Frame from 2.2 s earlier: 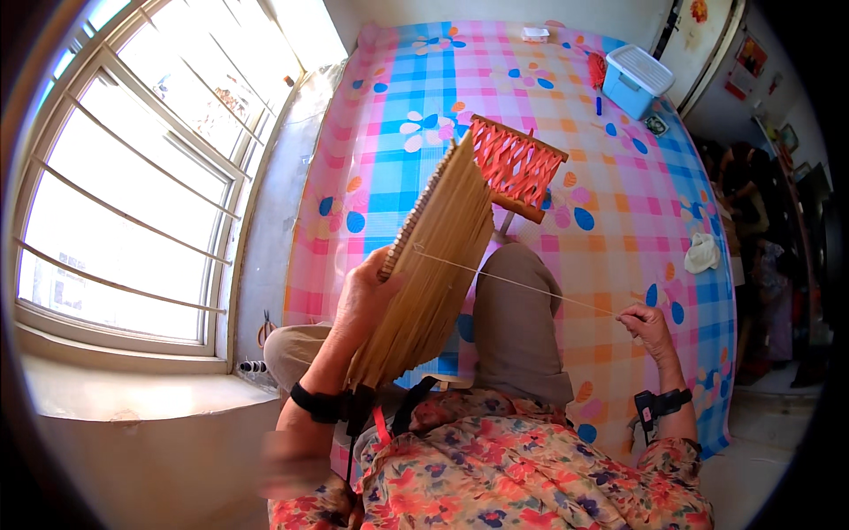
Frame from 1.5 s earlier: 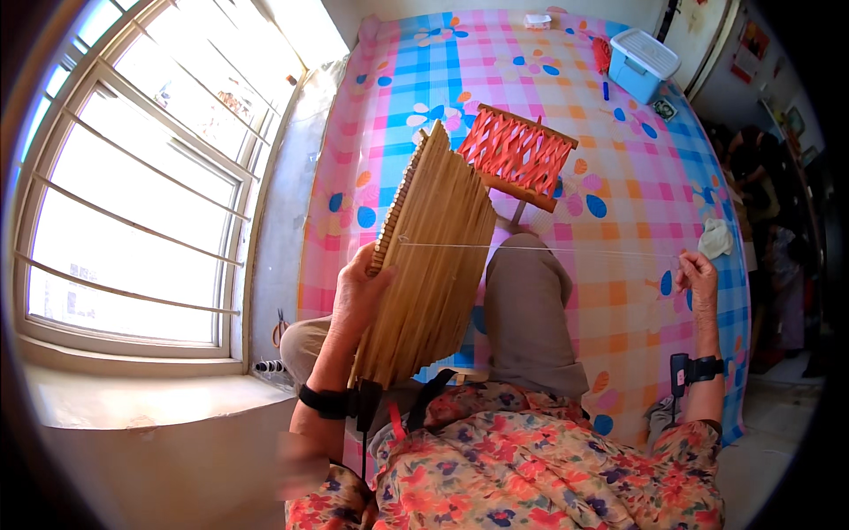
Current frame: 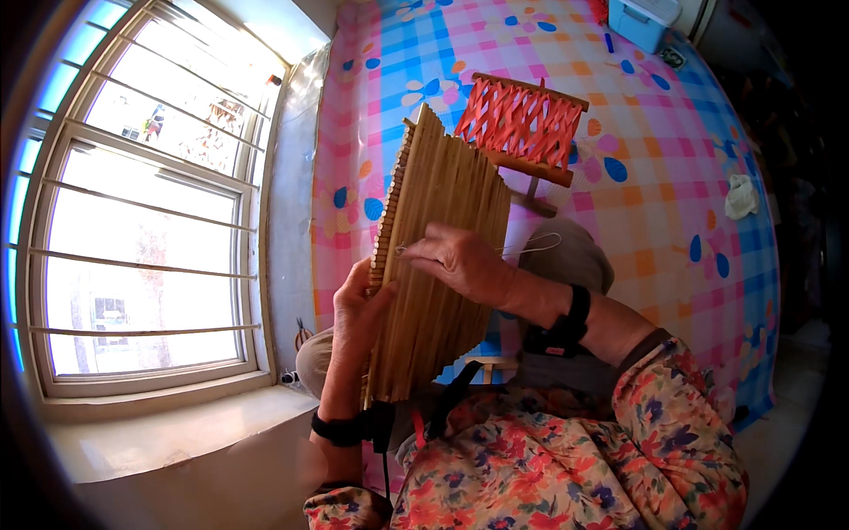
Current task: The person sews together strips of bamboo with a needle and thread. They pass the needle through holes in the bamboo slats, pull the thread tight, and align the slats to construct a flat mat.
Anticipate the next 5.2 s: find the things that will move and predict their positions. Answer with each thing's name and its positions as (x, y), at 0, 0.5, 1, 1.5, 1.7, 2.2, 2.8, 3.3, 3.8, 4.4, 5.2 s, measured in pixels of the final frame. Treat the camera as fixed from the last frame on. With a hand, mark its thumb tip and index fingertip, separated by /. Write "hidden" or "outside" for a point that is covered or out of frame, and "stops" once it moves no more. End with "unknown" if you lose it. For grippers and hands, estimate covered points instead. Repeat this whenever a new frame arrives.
bamboo slat mat: (435, 258) (435, 258) (468, 252) (514, 280) (511, 280) (515, 275) (528, 268) (523, 268) (519, 265) (513, 272) (536, 265)
needle with white thread: (403, 250) (401, 252) (466, 274) (515, 294) (534, 302) (579, 321) (567, 315) (564, 313) (560, 312) hidden hidden
left hand: (395, 284)/(385, 254) (394, 287)/(385, 257) (452, 311)/(437, 275) (532, 360)/(522, 314) (536, 361)/(528, 321) (533, 358)/(527, 315) (528, 351)/(532, 308) (528, 348)/(534, 303) (526, 358)/(527, 301) (535, 356)/(535, 301) (529, 371)/(528, 321)
right hand: (413, 265)/(407, 256) (413, 266)/(406, 257) (482, 289)/(470, 278) (579, 331)/(563, 316) (585, 335)/(571, 319) (592, 340)/(582, 320) (593, 332)/(581, 314) (587, 328)/(572, 308) (578, 325)/(565, 308) (575, 317)/(561, 306) (583, 334)/(567, 314)

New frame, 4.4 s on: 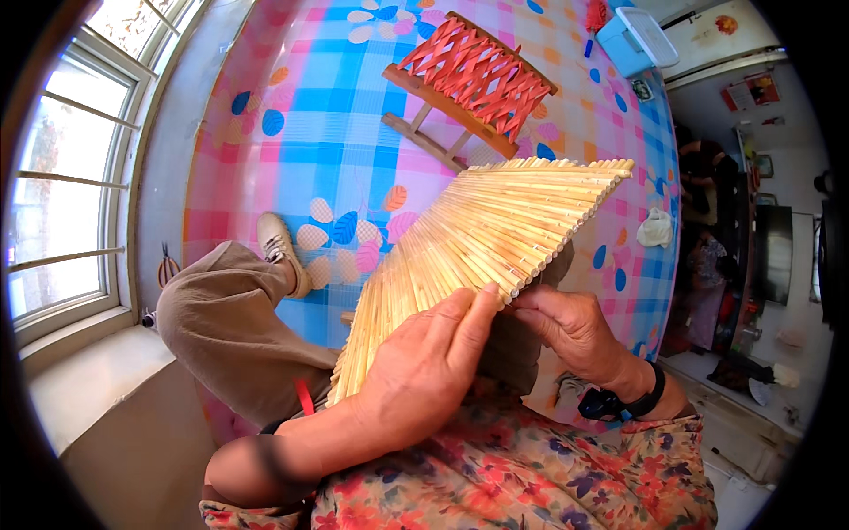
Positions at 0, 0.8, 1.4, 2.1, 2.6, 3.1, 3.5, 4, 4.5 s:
bamboo slat mat: (458, 245) (483, 242) (489, 233) (498, 230) (488, 218) (497, 219) (434, 248) (366, 296) (304, 299)
needle with white thread: hidden hidden (497, 283) (503, 260) (501, 251) (467, 213) hidden hidden hidden
left hand: (464, 350)/(484, 289) (451, 364)/(470, 311) (436, 309)/(463, 266) (479, 268)/(480, 252) (471, 260)/(471, 250) (480, 267)/(486, 254) (413, 246)/(423, 231) (344, 307)/(358, 296) (316, 326)/(328, 315)
right hand: (519, 314)/(504, 297) (520, 333)/(508, 308) (509, 302)/(498, 286) (515, 269)/(499, 265) (510, 259)/(498, 260) (505, 222)/(498, 236) (566, 262)/(564, 252) (406, 287)/(412, 296) (328, 288)/(345, 301)

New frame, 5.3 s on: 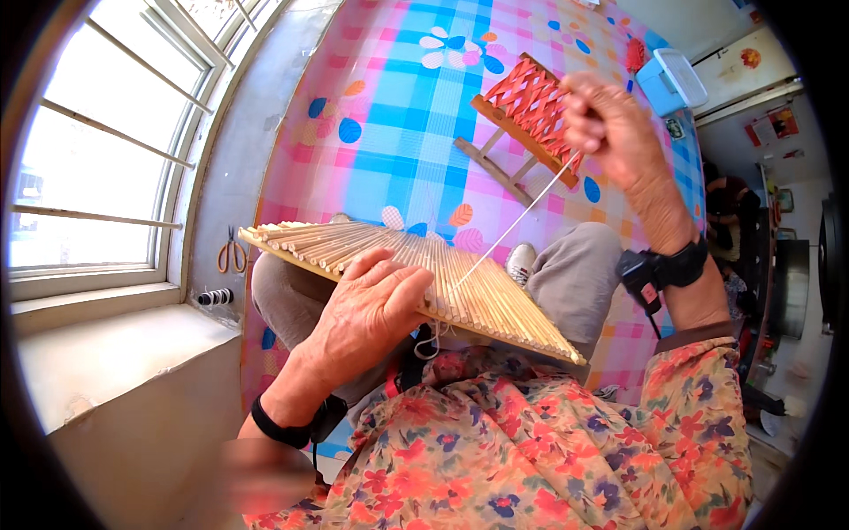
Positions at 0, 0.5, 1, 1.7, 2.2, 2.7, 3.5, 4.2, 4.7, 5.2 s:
bamboo slat mat: (424, 272) (428, 276) (421, 271) (427, 273) (432, 270) (418, 277) (403, 274) (397, 276) stops
needle with white thread: (531, 208) (491, 261) (446, 308) (453, 188) (437, 189) (451, 187) (440, 309) (425, 324) (423, 326) (418, 326)
left hand: (420, 315)/(428, 284) (417, 334)/(426, 317) (415, 332)/(425, 317) (414, 339)/(436, 322) (412, 346)/(434, 327) (406, 343)/(426, 327) (392, 347)/(402, 337) stops
right hand: (581, 76)/(568, 87) (503, 223)/(495, 219) (452, 307)/(447, 304) (450, 161)/(425, 168) (440, 167)/(420, 175) (458, 166)/(440, 171) (457, 321)/(443, 312) (444, 328)/(433, 323) (445, 332)/(430, 326) (450, 323)/(448, 320)

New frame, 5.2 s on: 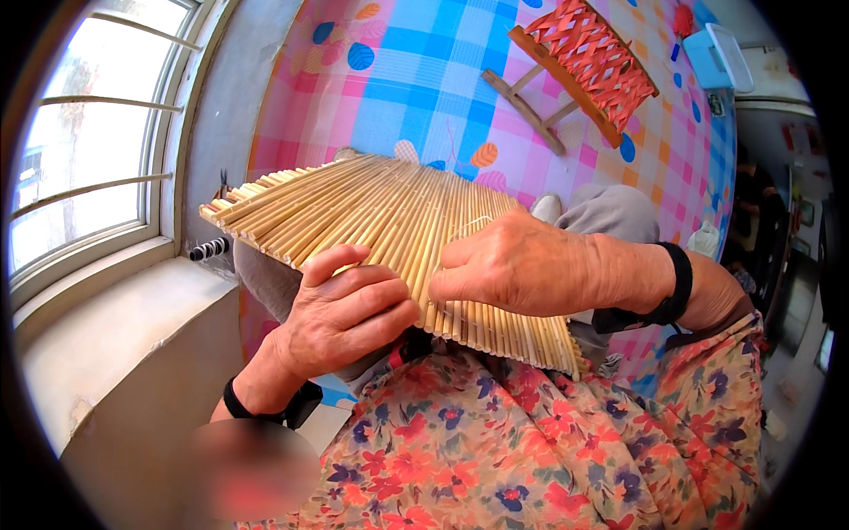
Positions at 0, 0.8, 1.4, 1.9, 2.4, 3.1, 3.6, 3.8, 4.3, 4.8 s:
bamboo slat mat: (401, 232) (377, 260) (378, 254) (380, 250) (369, 248) (442, 188) (430, 187) (411, 196) (410, 218) (404, 218)
needle with white thread: (430, 294) (467, 246) (468, 226) (468, 223) (470, 223) hidden hidden hidden hidden (432, 195)
left hand: (396, 318)/(409, 308) (409, 292)/(432, 278) (414, 288)/(434, 273) (420, 285)/(434, 268) (422, 282)/(433, 270) (460, 143)/(482, 117) (451, 153)/(459, 130) (447, 183)/(462, 167) (407, 233)/(423, 218) (405, 252)/(430, 242)
right hand: (468, 293)/(465, 289) (501, 251)/(476, 250) (514, 232)/(475, 242) (510, 232)/(468, 243) (499, 239)/(455, 251) (537, 140)/(528, 136) (530, 145)/(516, 137) (519, 139)/(506, 128) (450, 212)/(443, 207) (471, 229)/(469, 225)

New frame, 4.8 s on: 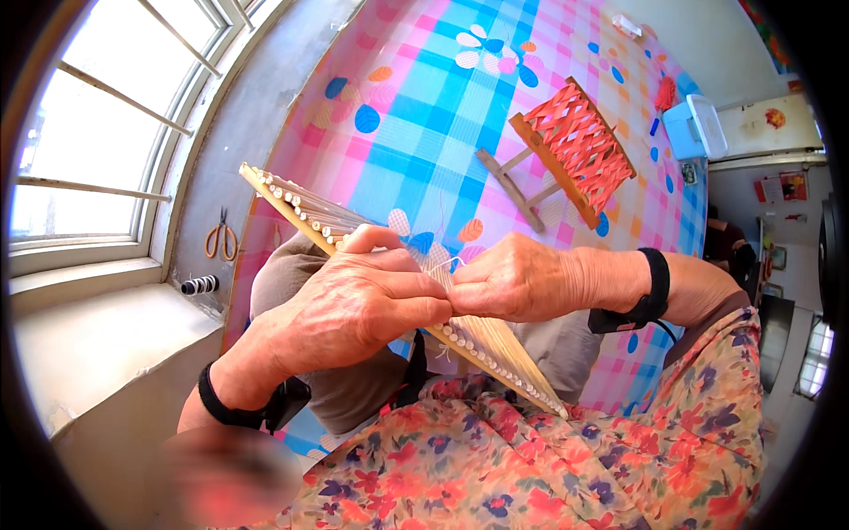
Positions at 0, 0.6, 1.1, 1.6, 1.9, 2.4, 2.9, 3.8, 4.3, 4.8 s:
bamboo slat mat: (418, 291) (419, 288) (427, 279) (399, 279) (393, 278) (392, 279) (382, 279) (380, 296) (374, 291) (369, 292)
needle with white thread: (440, 272) (511, 252) (457, 290) (418, 322) (410, 328) (409, 333) (412, 318) (435, 276) (445, 276) (441, 273)
left hand: (415, 322)/(441, 315) (400, 313)/(427, 293) (376, 329)/(395, 308) (367, 346)/(373, 340) (365, 341)/(375, 342) (366, 338)/(375, 342) (367, 335)/(377, 336) (385, 279)/(398, 268) (398, 285)/(401, 274) (397, 292)/(394, 282)
right hand: (472, 305)/(472, 302) (545, 257)/(541, 248) (478, 297)/(472, 290) (454, 335)/(425, 327) (449, 344)/(418, 334) (450, 345)/(412, 336) (468, 303)/(461, 299) (493, 242)/(458, 251) (510, 250)/(466, 261) (502, 250)/(461, 263)

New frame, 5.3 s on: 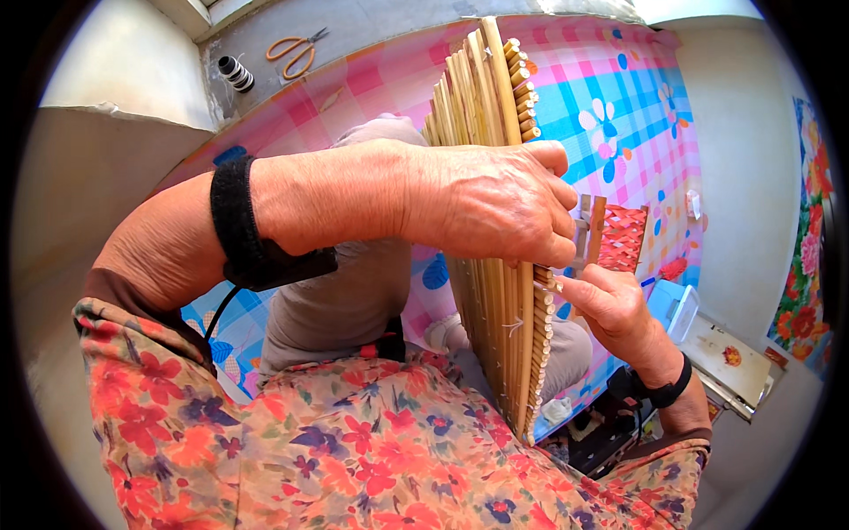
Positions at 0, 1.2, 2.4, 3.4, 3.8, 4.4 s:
bamboo slat mat: (494, 238) (532, 239) (530, 243) (622, 343) (611, 346) (624, 292)
needle with white thread: (552, 278) hidden hidden (669, 317) (661, 320) (667, 427)
left hand: (521, 263)/(533, 255) (567, 229)/(596, 230) (542, 255)/(569, 232) (691, 305)/(687, 258) (682, 315)/(673, 259) (662, 250)/(644, 202)
right hand: (574, 297)/(554, 280) (597, 273)/(605, 275) (582, 268)/(570, 234) (655, 375)/(667, 376) (669, 364)/(687, 366) (708, 452)/(697, 448)

